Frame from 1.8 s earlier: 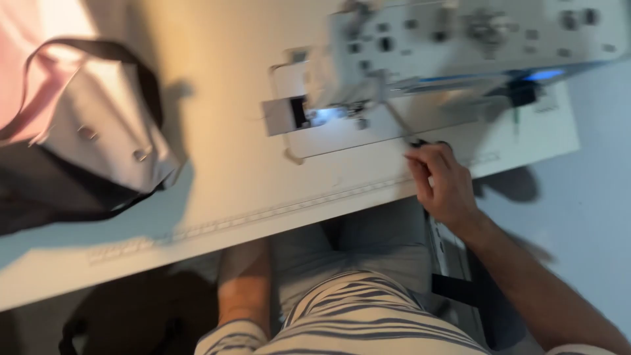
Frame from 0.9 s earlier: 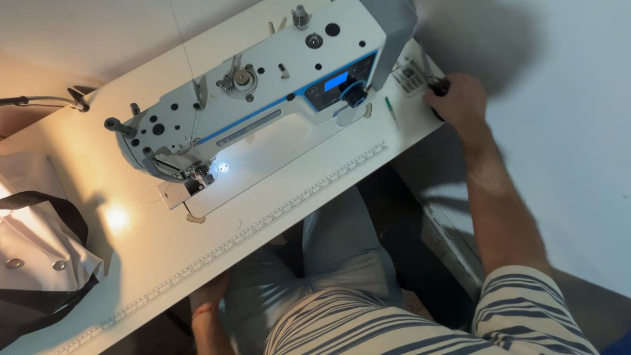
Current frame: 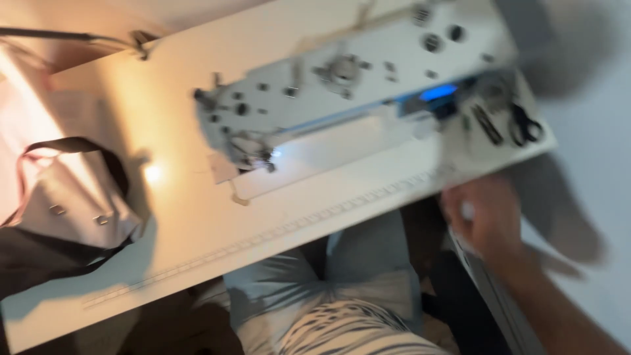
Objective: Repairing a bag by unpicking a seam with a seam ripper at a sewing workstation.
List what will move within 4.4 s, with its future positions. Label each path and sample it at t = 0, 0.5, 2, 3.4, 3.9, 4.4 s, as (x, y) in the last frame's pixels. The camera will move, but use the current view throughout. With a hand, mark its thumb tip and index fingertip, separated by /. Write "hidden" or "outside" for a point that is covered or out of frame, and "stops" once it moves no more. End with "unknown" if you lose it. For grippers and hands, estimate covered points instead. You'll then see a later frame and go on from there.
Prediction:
pink, blue and black fabric bag with strap: (61, 192) (61, 192) (82, 214) (145, 245) (130, 243) (130, 243)
right hand: (450, 196)/(455, 190) (402, 255)/(413, 248) (99, 240)/(87, 229) (181, 205)/(173, 206) outside outside

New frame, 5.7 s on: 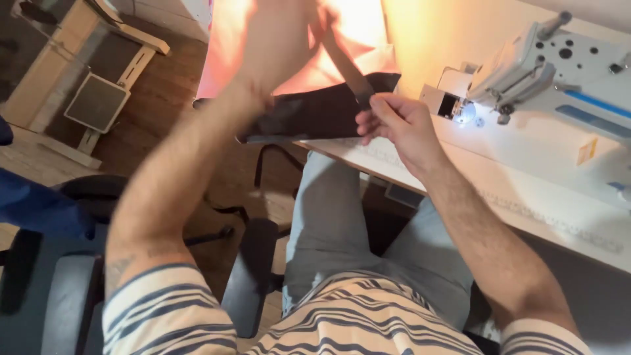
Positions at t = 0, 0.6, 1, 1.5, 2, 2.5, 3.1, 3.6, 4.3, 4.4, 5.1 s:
pink, blue and black fabric bag with strap: (320, 71) (289, 67) (294, 70) (302, 81) (310, 82) (324, 84) (323, 85) (321, 86) (320, 85) (321, 86) (316, 91)
left hand: (335, 59)/(326, 45) (332, 122)/(347, 103) (326, 140)/(341, 122) (337, 156)/(349, 140) (328, 158)/(338, 147) (342, 169)/(355, 157) (347, 176)/(358, 156) (383, 145)/(397, 128) (379, 156)/(420, 93) (381, 160)/(428, 95) (388, 159)/(424, 113)
right hand: (375, 96)/(363, 101) (365, 44)/(379, 46) (371, 57)/(381, 62) (349, 65)/(369, 54) (392, 22)/(394, 37) (391, 64)/(438, 56) (426, 98)/(409, 85) (421, 102)/(402, 94) (391, 173)/(411, 154) (389, 172)/(406, 161) (397, 157)/(410, 156)

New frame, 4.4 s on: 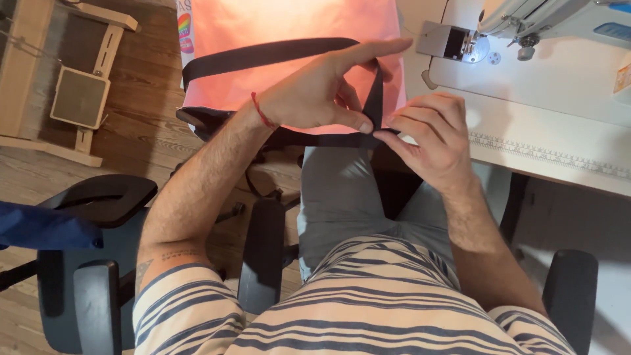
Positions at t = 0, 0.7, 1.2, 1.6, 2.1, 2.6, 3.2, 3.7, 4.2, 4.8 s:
pink, blue and black fabric bag with strap: (288, 54) (282, 63) (286, 64) (287, 62) (298, 74) (270, 182) (307, 159) (281, 183) (284, 181) (291, 194)
left hand: (364, 127)/(404, 40) (371, 124)/(399, 64) (376, 110)/(426, 63) (378, 124)/(409, 50) (258, 136)/(236, 119) (144, 184)/(107, 190) (372, 183)/(356, 168) (396, 168)/(385, 146) (383, 170)/(371, 161) (389, 236)/(385, 220)
right hand: (377, 137)/(392, 122) (384, 119)/(396, 116) (384, 120)/(397, 113) (387, 117)/(407, 108) (394, 115)/(431, 121) (401, 115)/(451, 119) (418, 140)/(453, 139) (416, 150)/(429, 142) (409, 166)/(409, 147) (417, 238)/(415, 200)

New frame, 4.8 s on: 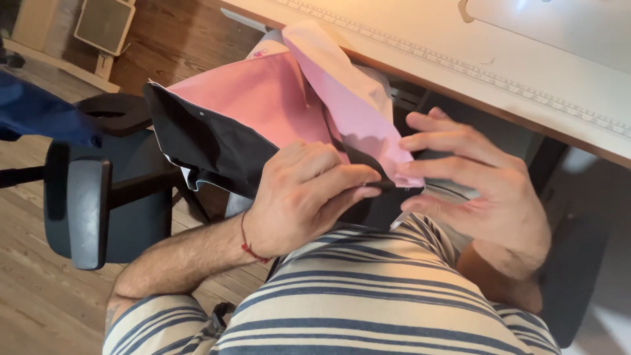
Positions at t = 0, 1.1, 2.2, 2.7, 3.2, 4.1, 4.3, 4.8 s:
pink, blue and black fabric bag with strap: (281, 128) (261, 146) (298, 143) outside outside (283, 34) (278, 34) (291, 35)
left hand: (371, 194)/(369, 175) (321, 213)/(334, 199) (356, 90)/(351, 79) outside (411, 29)/(403, 23) (414, 61)/(418, 54) (412, 66)/(421, 62) (429, 65)/(431, 56)
right hand: (398, 203)/(405, 161) (378, 165)/(387, 152) (385, 89)/(391, 80) outside (411, 55)/(456, 13) (417, 91)/(413, 90) (416, 95)/(415, 94) (426, 81)/(418, 88)

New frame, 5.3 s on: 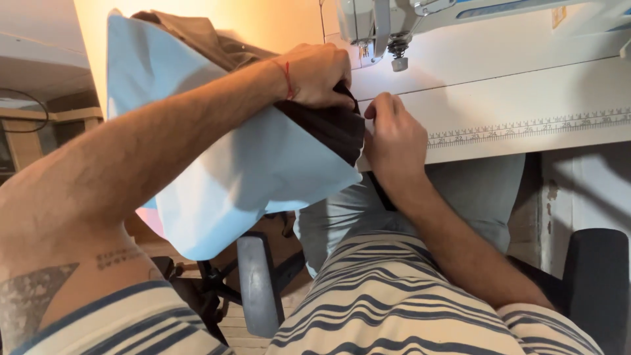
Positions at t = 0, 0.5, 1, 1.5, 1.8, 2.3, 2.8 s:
pink, blue and black fabric bag with strap: (232, 143) (233, 139) (251, 141) (232, 117) (240, 63) (240, 73) (231, 85)
left hand: (349, 110)/(342, 91) (350, 111)/(340, 94) (348, 110)/(314, 84) (332, 171)/(356, 129) (304, 152)/(317, 142) (342, 120)/(348, 93) (349, 118)/(350, 97)
right hand: (362, 130)/(368, 120) (366, 162)/(364, 132) (365, 165)/(368, 141) (368, 153)/(367, 145) (374, 149)/(363, 138) (376, 154)/(360, 133) (363, 145)/(365, 138)

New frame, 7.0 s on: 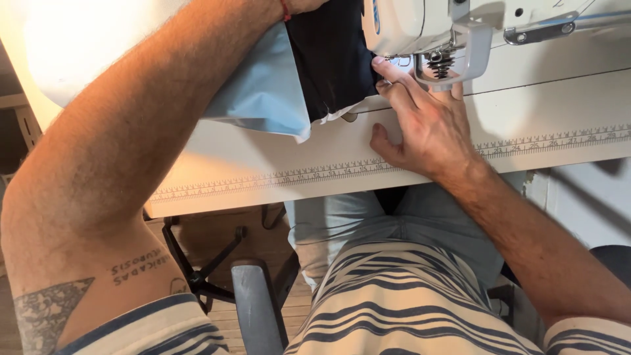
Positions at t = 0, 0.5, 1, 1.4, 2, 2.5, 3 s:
pink, blue and black fabric bag with strap: (251, 64) (246, 67) (241, 79) (205, 70) (202, 70) stops
right hand: (381, 126)/(384, 91) (382, 128)/(385, 94) (380, 124)/(381, 89) (377, 124)/(379, 92) (384, 114)/(374, 87) (388, 86)/(381, 63) (392, 80)/(377, 56)

